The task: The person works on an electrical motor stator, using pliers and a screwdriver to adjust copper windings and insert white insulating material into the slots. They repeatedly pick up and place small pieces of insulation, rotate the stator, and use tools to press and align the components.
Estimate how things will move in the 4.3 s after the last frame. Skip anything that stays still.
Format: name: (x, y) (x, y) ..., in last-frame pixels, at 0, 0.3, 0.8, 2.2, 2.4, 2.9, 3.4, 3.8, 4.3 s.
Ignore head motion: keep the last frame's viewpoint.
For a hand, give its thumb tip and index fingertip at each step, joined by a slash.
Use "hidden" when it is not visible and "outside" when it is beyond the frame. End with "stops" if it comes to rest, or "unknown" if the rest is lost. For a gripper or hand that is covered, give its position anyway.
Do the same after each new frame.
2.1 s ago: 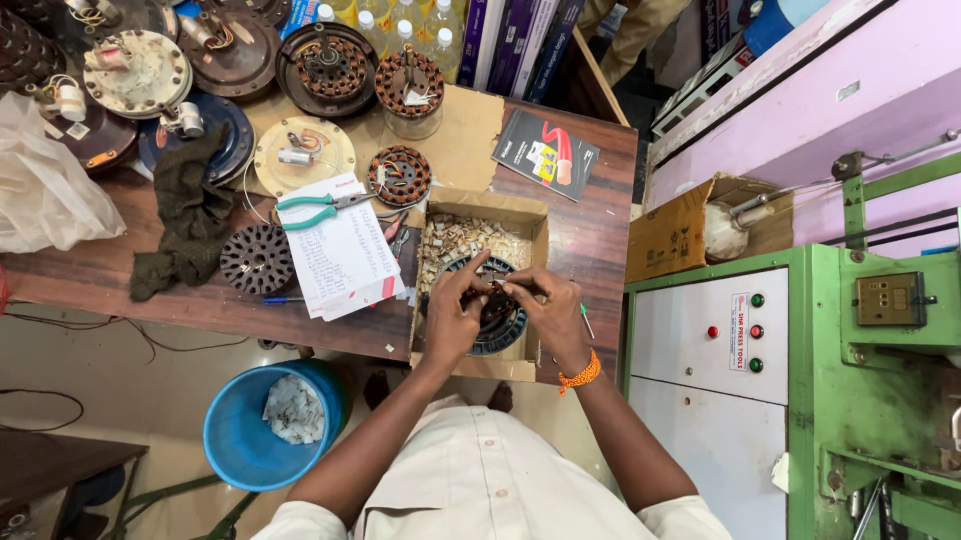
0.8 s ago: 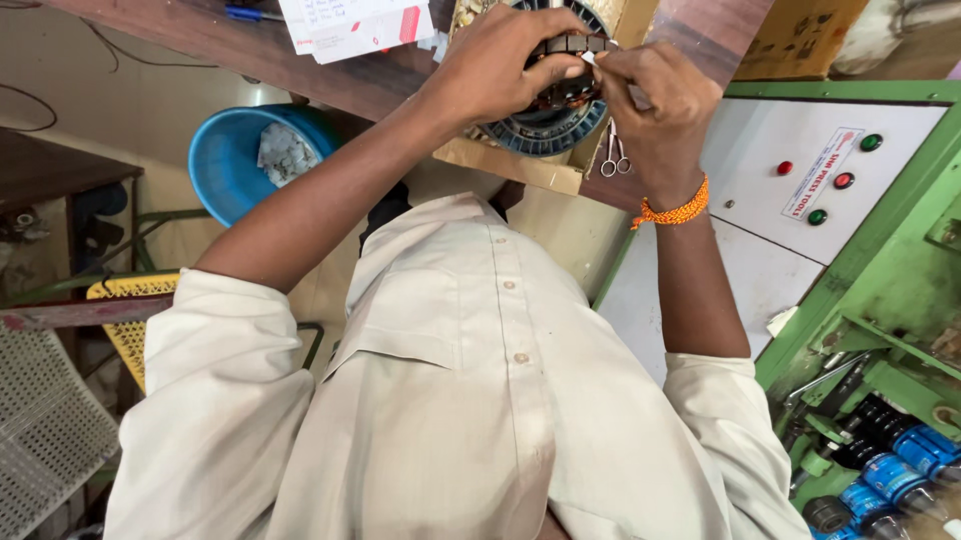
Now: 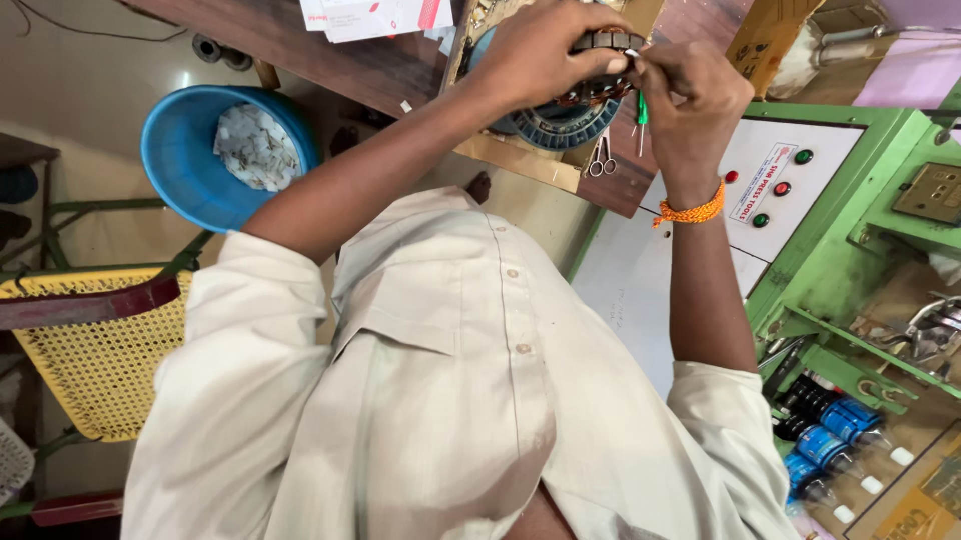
copper-wound stator with steel shaft: (598, 60) (590, 62) (588, 57) (607, 71) (601, 109) (588, 118) stops
small white insulation piece: (631, 54) (629, 55) (616, 55) (622, 73) (605, 124) (594, 131) stops
left hand: (620, 65)/(617, 24) (604, 56)/(613, 31) (595, 63)/(606, 35) (609, 88)/(621, 51) (590, 142)/(613, 82) (590, 140)/(586, 92) (599, 142)/(578, 96) (594, 147)/(582, 100) (598, 146)/(579, 107)
right hand: (641, 57)/(646, 55) (634, 54)/(646, 43) (628, 60)/(634, 57) (619, 77)/(662, 46) (596, 126)/(633, 77) (589, 138)/(613, 89) (594, 140)/(611, 94) (592, 138)/(623, 86) (600, 145)/(611, 99)

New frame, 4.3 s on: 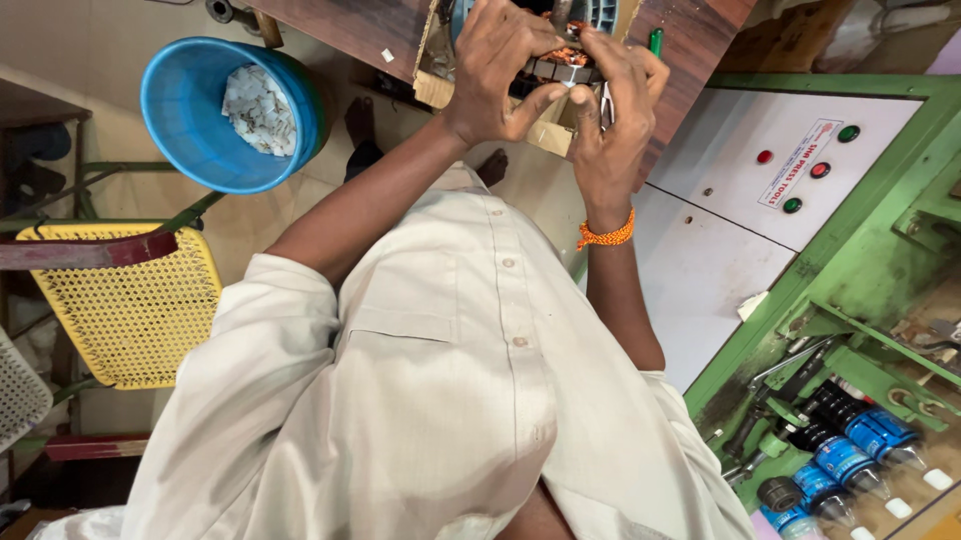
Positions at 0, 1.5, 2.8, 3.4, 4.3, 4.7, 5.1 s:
copper-wound stator with steel shaft: (560, 63) (558, 6) (550, 21) (559, 7) outside outside outside
left hand: (569, 92)/(551, 47) (536, 22)/outside (516, 25)/outside (521, 17)/outside outside outside outside
right hand: (567, 88)/(587, 37) (558, 19)/outside (570, 34)/outside (592, 22)/outside (666, 34)/(656, 30) (643, 60)/(682, 51) (637, 59)/(667, 48)

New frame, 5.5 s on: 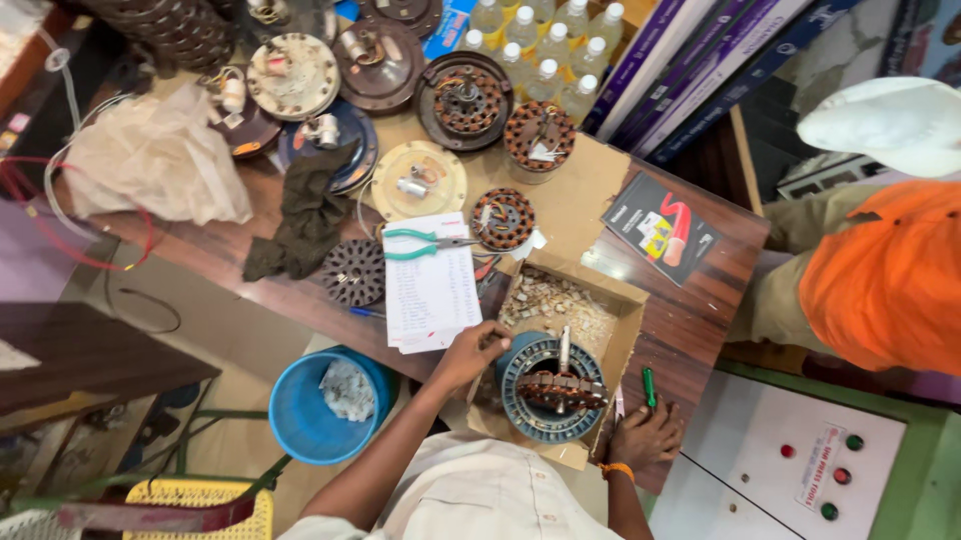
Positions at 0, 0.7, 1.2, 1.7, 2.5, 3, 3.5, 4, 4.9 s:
steel scissors: (619, 405) (619, 405) (619, 405) (619, 405) (619, 405) (619, 405) (619, 405) (637, 419) (669, 484)
small white insulation piece: (452, 388) (452, 388) (452, 388) (452, 388) (452, 388) (452, 388) hidden hidden (509, 417)
left hand: (508, 344)/(509, 338) (443, 367)/(441, 361) (433, 305)/(440, 300) (489, 294)/(495, 294) (438, 384)/(441, 383) (433, 403)/(431, 397) (475, 374)/(469, 345) (453, 404)/(461, 394) (499, 418)/(508, 404)
right hand: (645, 402)/(666, 391) (654, 398)/(675, 388) (663, 405)/(690, 404) (637, 399)/(656, 389) (644, 414)/(662, 404) (644, 441)/(670, 427) (639, 448)/(663, 430) (623, 453)/(645, 434) (610, 526)/(616, 496)

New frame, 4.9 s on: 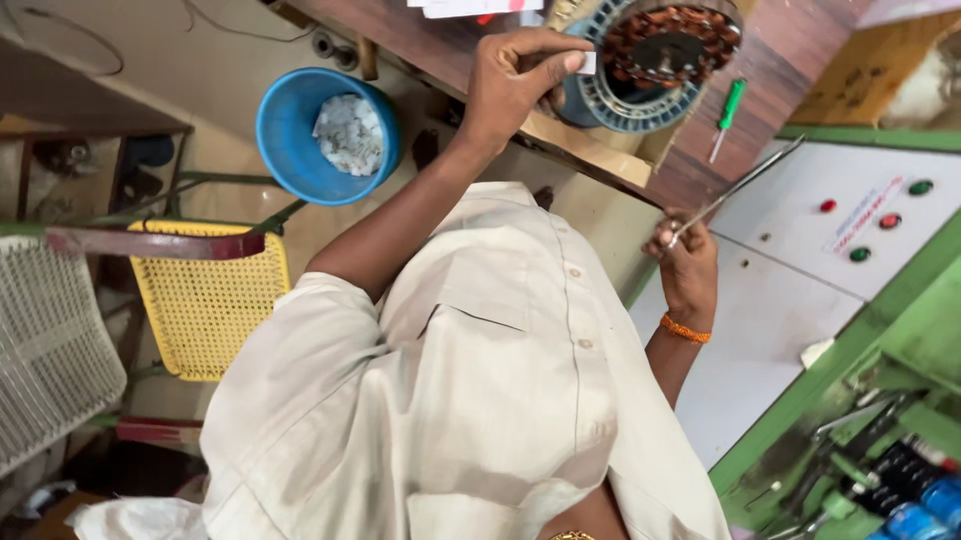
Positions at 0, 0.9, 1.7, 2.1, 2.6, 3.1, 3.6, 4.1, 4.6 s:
steel scissors: (724, 195) (611, 142) (698, 148) (644, 131) (725, 147) (784, 144) (783, 141) (779, 153) (782, 157)
small white insulation piece: (586, 63) (620, 89) (615, 103) (602, 102) (588, 102) (575, 87) (581, 92) (588, 95) (580, 85)
left hand: (574, 61)/(584, 47) (623, 80)/(625, 79) (615, 97)/(618, 84) (599, 98)/(610, 97) (586, 105)/(600, 88) (578, 90)/(589, 78) (579, 101)/(589, 79) (588, 106)/(600, 86) (583, 95)/(592, 76)
right hand: (658, 228)/(665, 205) (583, 229)/(578, 194) (649, 202)/(638, 170) (614, 191)/(621, 172) (684, 168)/(706, 152) (727, 162)/(732, 153) (724, 161)/(730, 152) (730, 168)/(735, 159) (734, 170)/(740, 161)

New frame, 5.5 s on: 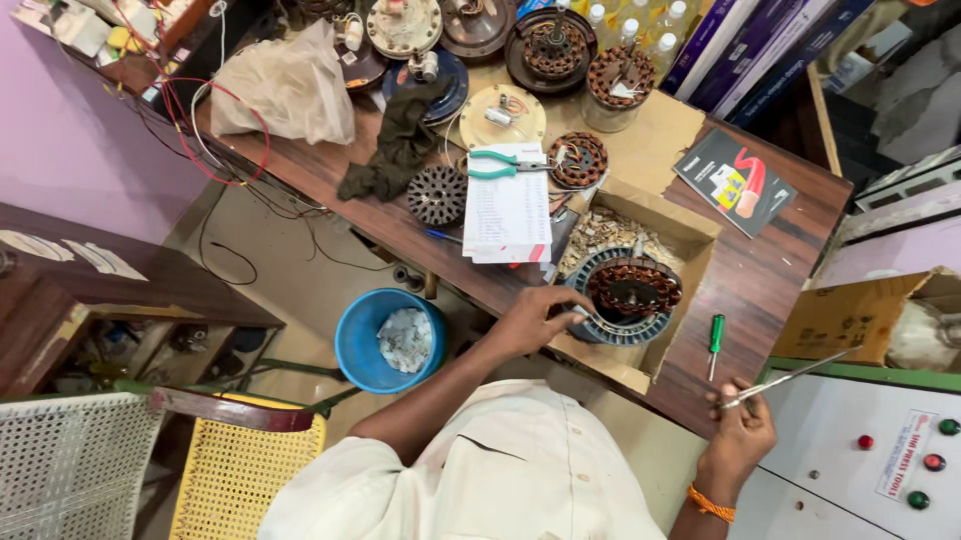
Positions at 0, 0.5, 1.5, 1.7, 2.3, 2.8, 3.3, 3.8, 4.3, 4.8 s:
steel scissors: (781, 380) (733, 389) (856, 415) (813, 416) (755, 392) (661, 387) (690, 352) (667, 364) stops
small white insulation piece: (581, 312) (592, 325) (576, 329) (566, 324) (567, 310) (561, 302) (572, 324) (585, 339) (586, 347) (594, 358)
left hand: (582, 320)/(588, 306) (593, 332)/(600, 319) (568, 321)/(577, 323) (558, 315)/(565, 317) (562, 305)/(557, 305) (554, 298)/(559, 297) (566, 320)/(568, 319) (577, 335)/(581, 334) (580, 344)/(582, 334) (589, 354)/(590, 344)
right hand: (726, 387)/(733, 380) (711, 395)/(716, 387) (851, 422)/(829, 417) (785, 416)/(775, 408) (705, 407)/(711, 400) (642, 408)/(658, 402) (669, 373)/(677, 370) (677, 368)/(674, 356) (594, 355)/(598, 341) (599, 360)/(602, 351)

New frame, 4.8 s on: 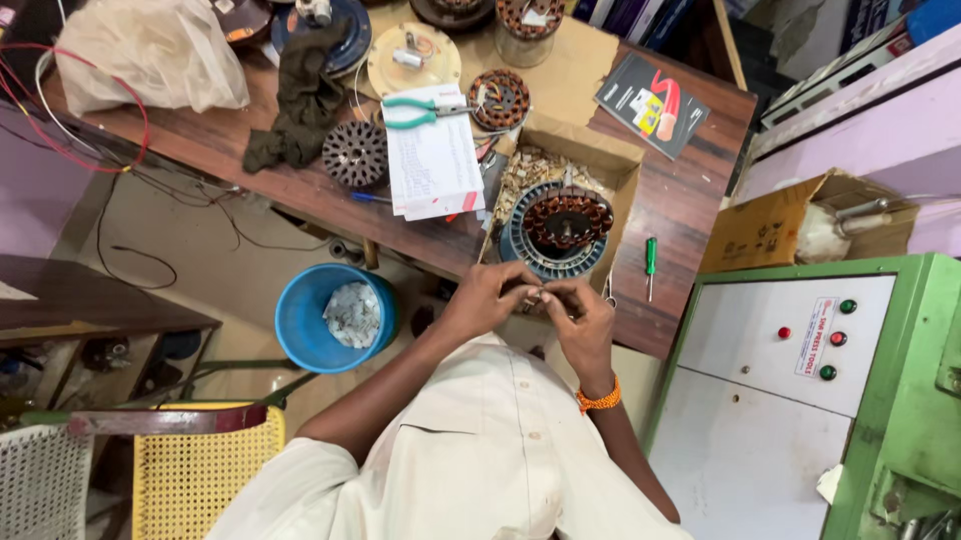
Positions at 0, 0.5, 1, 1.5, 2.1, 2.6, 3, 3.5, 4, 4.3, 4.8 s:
small white insulation piece: (541, 294) (540, 286) (530, 276) (537, 277) (544, 270) (525, 281) (525, 293) (534, 280) (540, 274) (530, 280) (531, 296)
left hand: (535, 292)/(535, 282) (536, 285)/(538, 285) (527, 274)/(527, 274) (528, 279)/(525, 268) (538, 288)/(535, 277) (519, 284)/(520, 276) (520, 287)/(520, 286) (524, 280)/(520, 273) (533, 276)/(533, 266) (523, 279)/(521, 271) (523, 304)/(523, 287)
right hand: (545, 296)/(547, 287) (547, 295)/(549, 292) (537, 282)/(539, 271) (540, 277)/(538, 273) (544, 279)/(552, 267) (530, 285)/(530, 274) (529, 294)/(533, 289) (539, 280)/(539, 272) (543, 279)/(547, 273) (531, 283)/(533, 277) (537, 293)/(537, 290)

